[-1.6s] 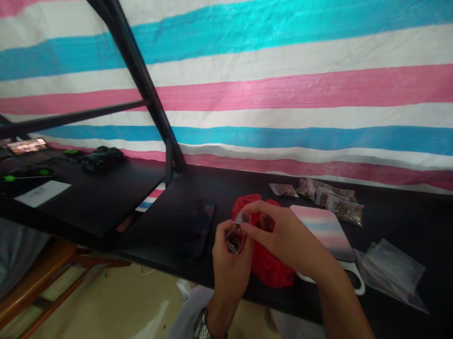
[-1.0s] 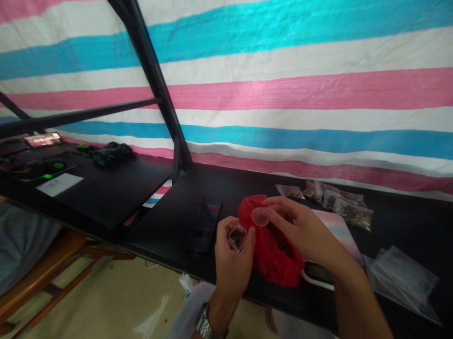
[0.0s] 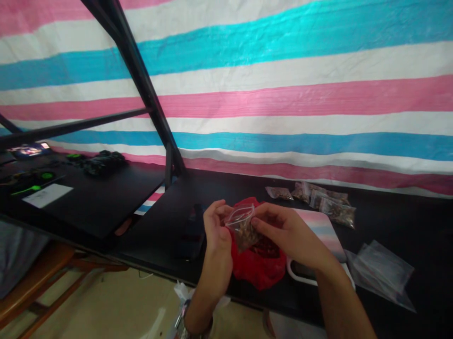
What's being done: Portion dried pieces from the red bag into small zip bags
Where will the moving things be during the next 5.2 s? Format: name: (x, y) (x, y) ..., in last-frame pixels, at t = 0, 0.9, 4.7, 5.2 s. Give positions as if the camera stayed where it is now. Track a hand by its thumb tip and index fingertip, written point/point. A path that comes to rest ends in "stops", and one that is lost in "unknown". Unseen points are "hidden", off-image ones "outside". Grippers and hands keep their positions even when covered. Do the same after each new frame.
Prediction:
small clear zip bag: (243, 229) (259, 227) (320, 209) (299, 211)
left hand: (221, 222)/(222, 206) (257, 261)/(249, 247) (333, 273)/(339, 255) (289, 203)/(297, 214)
right hand: (251, 219)/(247, 222) (263, 215)/(257, 222) (327, 201)/(323, 206) (308, 199)/(304, 192)

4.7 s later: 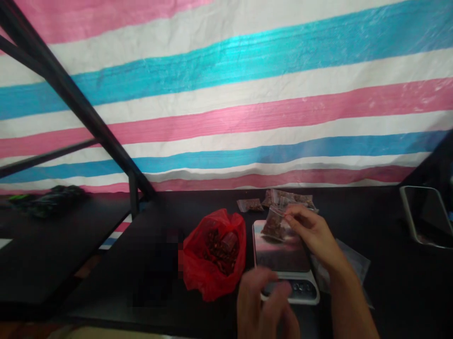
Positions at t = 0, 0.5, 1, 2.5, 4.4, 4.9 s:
small clear zip bag: (277, 225) (258, 235) (261, 235) (260, 243) (268, 207) (268, 207)
left hand: (287, 296)/(291, 275) (246, 225)/(258, 233) (246, 223)/(255, 227) (240, 230)/(249, 235) (278, 296)/(290, 308) (268, 313)/(290, 312)
right hand: (282, 215)/(283, 219) (260, 219)/(262, 209) (256, 218)/(262, 208) (242, 228)/(249, 216) (183, 244)/(168, 254) (328, 234)/(325, 231)

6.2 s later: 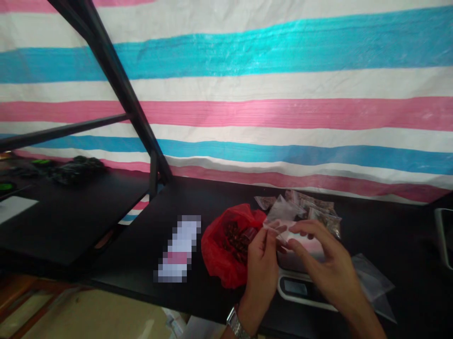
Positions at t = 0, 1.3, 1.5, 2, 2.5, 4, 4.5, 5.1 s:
small clear plastic scoop cup: (249, 236) (249, 236) (249, 236) (249, 236) (251, 239) (251, 232) (250, 235) (257, 217)
small clear zip bag: (280, 220) (315, 282) (306, 279) (285, 280) (212, 248) (226, 238) (219, 238) (240, 234)
left hand: (278, 224)/(285, 229) (299, 271)/(312, 273) (294, 257)/(311, 283) (281, 253)/(315, 284) (223, 227)/(226, 237) (234, 217)/(235, 222) (223, 215)/(222, 221) (245, 234)/(244, 223)
right hand: (289, 234)/(287, 228) (303, 271)/(309, 270) (301, 263)/(309, 262) (292, 234)/(296, 241) (249, 240)/(247, 237) (252, 237)/(248, 228) (249, 237)/(242, 231) (265, 219)/(261, 213)

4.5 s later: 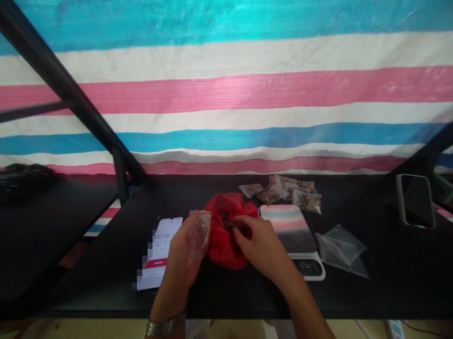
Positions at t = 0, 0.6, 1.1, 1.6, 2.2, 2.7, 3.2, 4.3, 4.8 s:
small clear plastic scoop cup: (237, 226) (241, 207) (226, 220) (230, 224) stops
small clear zip bag: (199, 235) (222, 228) (218, 224) (210, 218) (175, 227) (183, 224) (186, 221) (177, 223) (207, 268)
left hand: (204, 210)/(204, 216) (229, 227)/(228, 215) (237, 231)/(230, 208) (235, 227)/(219, 212) (189, 210)/(180, 204) (203, 214)/(188, 203) (206, 214)/(191, 203) (197, 214)/(183, 203) (221, 255)/(219, 262)
right hand: (235, 229)/(228, 223) (248, 207)/(244, 202) (229, 221)/(221, 209) (229, 218)/(216, 207) (313, 202)/(309, 204) (310, 209)/(304, 212) (304, 228)/(305, 233) (285, 189)/(282, 196) (230, 232)/(230, 227)

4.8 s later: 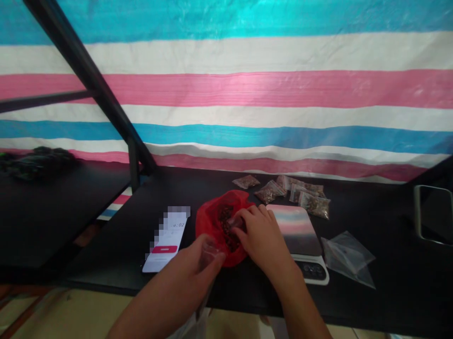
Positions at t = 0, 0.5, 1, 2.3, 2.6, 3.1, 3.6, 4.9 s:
small clear plastic scoop cup: (236, 222) (236, 223) (240, 220) (239, 212) (240, 216) (245, 217) (246, 211) (240, 214)
small clear zip bag: (210, 259) (207, 238) (214, 247) (209, 234) (203, 227) (206, 226) (211, 223) (235, 255)
left hand: (225, 248)/(222, 254) (219, 220)/(218, 222) (228, 237)/(228, 243) (223, 225)/(217, 217) (216, 222)/(207, 213) (215, 226)/(209, 217) (215, 218)/(218, 217) (243, 248)/(240, 245)
right hand: (234, 227)/(235, 223) (231, 223)/(230, 219) (238, 219)/(231, 215) (234, 217)/(229, 212) (237, 222)/(232, 218) (247, 224)/(240, 219) (244, 215)/(239, 210) (246, 218)/(236, 213)

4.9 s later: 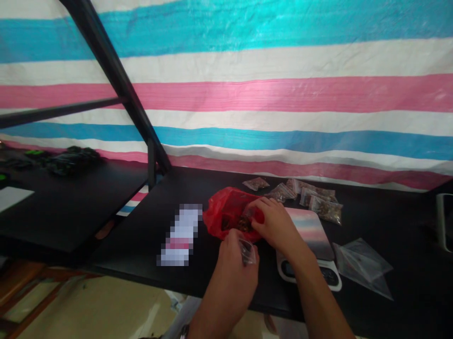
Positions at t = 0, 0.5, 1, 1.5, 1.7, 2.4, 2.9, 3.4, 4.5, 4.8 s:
small clear zip bag: (246, 252) (228, 235) (224, 232) (224, 230) (224, 230) (226, 232) (229, 231) (227, 232) (223, 242) (221, 219)
left hand: (254, 246)/(251, 244) (239, 229)/(233, 225) (237, 220)/(228, 221) (238, 219)/(230, 222) (237, 219)/(229, 221) (237, 223)/(229, 223) (237, 219)/(231, 220) (235, 219)/(229, 221) (240, 240)/(238, 237) (238, 213)/(229, 215)
right hand: (256, 218)/(247, 213) (251, 220)/(244, 215) (251, 223)/(244, 217) (250, 223)/(246, 219) (251, 224)/(246, 219) (254, 218)/(249, 212) (248, 219)/(247, 213) (248, 218)/(244, 214) (256, 211)/(252, 208) (256, 207)/(252, 203)

